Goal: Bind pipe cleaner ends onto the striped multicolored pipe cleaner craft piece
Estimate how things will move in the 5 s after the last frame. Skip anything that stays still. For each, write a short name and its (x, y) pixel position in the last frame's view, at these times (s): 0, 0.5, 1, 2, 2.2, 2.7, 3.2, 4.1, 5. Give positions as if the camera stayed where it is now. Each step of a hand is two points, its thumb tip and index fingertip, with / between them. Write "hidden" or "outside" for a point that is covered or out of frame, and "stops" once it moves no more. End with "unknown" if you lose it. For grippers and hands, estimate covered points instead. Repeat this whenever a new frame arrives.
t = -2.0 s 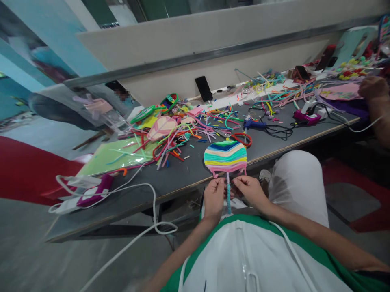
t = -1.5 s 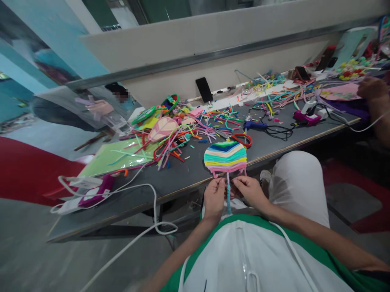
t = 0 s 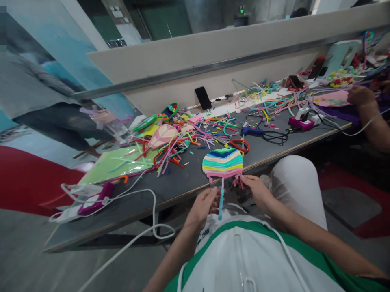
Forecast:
striped multicolored pipe cleaner fan: (222, 165) (221, 167) (218, 168) (217, 169) (217, 169) (216, 171) (215, 173) (209, 167) (193, 112)
left hand: (218, 188)/(220, 193) (219, 193)/(223, 196) (214, 208)/(217, 206) (220, 193)/(222, 188) (221, 192)/(220, 188) (219, 219)/(225, 218) (218, 201)/(213, 193) (216, 184)/(214, 182) (203, 126)/(202, 126)
right hand: (241, 176)/(237, 182) (236, 178)/(236, 184) (228, 180)/(229, 186) (225, 181)/(230, 189) (226, 182)/(229, 189) (225, 191)/(223, 189) (222, 192)/(221, 188) (221, 174)/(221, 177) (206, 120)/(206, 121)

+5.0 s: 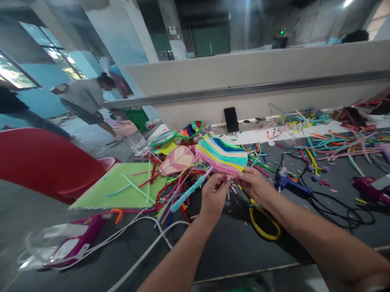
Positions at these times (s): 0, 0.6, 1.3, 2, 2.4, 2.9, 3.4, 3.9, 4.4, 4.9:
striped multicolored pipe cleaner fan: (222, 156) (228, 164) (229, 170) (235, 160) (237, 158) (232, 160) (232, 165) (233, 167) (240, 157) (239, 157)
left hand: (232, 179)/(230, 177) (232, 184)/(229, 182) (232, 185)/(232, 184) (228, 181)/(225, 181) (232, 184)/(237, 188) (230, 185)/(228, 184) (232, 184)/(230, 185) (233, 183)/(229, 186) (234, 183)/(234, 179) (235, 176)/(231, 184)
right hand: (238, 174)/(237, 173) (239, 179)/(238, 180) (238, 179)/(239, 182) (240, 177)/(245, 182) (239, 177)/(247, 183) (235, 184)/(236, 183) (233, 184)/(239, 190) (235, 182)/(236, 188) (241, 174)/(245, 181) (241, 176)/(247, 183)

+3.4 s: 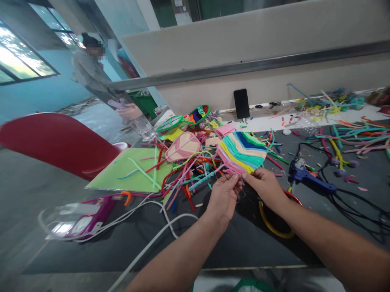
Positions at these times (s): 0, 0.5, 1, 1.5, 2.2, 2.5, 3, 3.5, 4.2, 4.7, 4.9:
striped multicolored pipe cleaner fan: (241, 153) (242, 156) (251, 145) (249, 145) (246, 147) (247, 147) (252, 151) (250, 147) (254, 140) (250, 144) (249, 146)
left hand: (240, 175)/(238, 176) (242, 173)/(237, 177) (242, 173)/(242, 169) (243, 166)/(238, 174) (250, 173)/(239, 179) (246, 173)/(236, 175) (248, 172)/(248, 177) (248, 179)/(247, 183) (249, 170)/(239, 169) (242, 168)/(242, 169) (244, 168)/(242, 169)
right hand: (241, 174)/(248, 181) (243, 172)/(245, 179) (250, 164)/(255, 172) (251, 167)/(257, 175) (249, 169)/(255, 175) (247, 169)/(252, 176) (251, 167)/(256, 175) (255, 166)/(257, 173) (254, 165)/(258, 173) (250, 168)/(254, 175) (250, 167)/(254, 174)

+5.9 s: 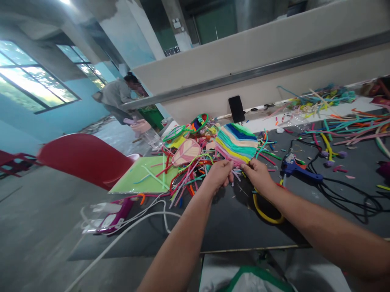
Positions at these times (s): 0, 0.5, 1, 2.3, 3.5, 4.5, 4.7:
striped multicolored pipe cleaner fan: (236, 144) (237, 148) (242, 143) (237, 143) (231, 146) (229, 143) (227, 145)
left hand: (236, 162)/(234, 172) (241, 176)/(244, 175) (237, 166)/(237, 168) (234, 166)/(234, 168) (233, 170)/(233, 169) (201, 154)/(208, 157) (207, 157)/(213, 162)

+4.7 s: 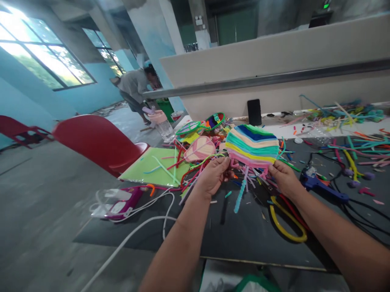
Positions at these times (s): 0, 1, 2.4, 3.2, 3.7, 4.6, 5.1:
striped multicolored pipe cleaner fan: (252, 148) (250, 152) (244, 152) (249, 150) (251, 149) (252, 148) (243, 164)
left hand: (232, 158)/(235, 165) (237, 167)/(236, 171) (233, 165)/(234, 164) (245, 173)/(245, 175) (240, 170)/(238, 173) (239, 169)/(239, 168) (227, 167)/(230, 166)
right hand: (269, 167)/(269, 171) (266, 173)/(263, 164) (265, 184)/(256, 172) (257, 179)/(252, 172) (257, 178)/(257, 174) (257, 180)/(252, 170) (296, 179)/(255, 179)

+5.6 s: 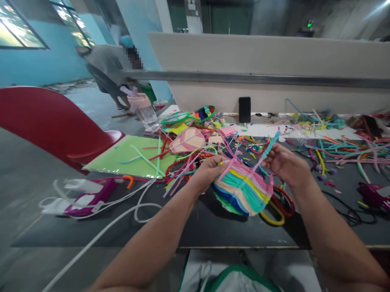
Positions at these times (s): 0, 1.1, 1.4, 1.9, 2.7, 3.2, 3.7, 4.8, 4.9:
striped multicolored pipe cleaner fan: (243, 187) (247, 202) (247, 203) (247, 202) (245, 196) (243, 187) (242, 190) (243, 195) (243, 195)
left hand: (231, 165)/(232, 166) (237, 174)/(237, 171) (239, 174)/(238, 172) (238, 173)/(238, 170) (234, 169)/(233, 166) (234, 168)/(233, 164) (233, 163)/(234, 160) (234, 173)/(232, 170) (233, 173)/(232, 170)
right hand: (278, 153)/(267, 147) (249, 175)/(250, 173) (249, 175)/(250, 174) (249, 174)/(248, 173) (280, 183)/(242, 165) (265, 172)/(243, 161) (251, 174)/(241, 166) stops

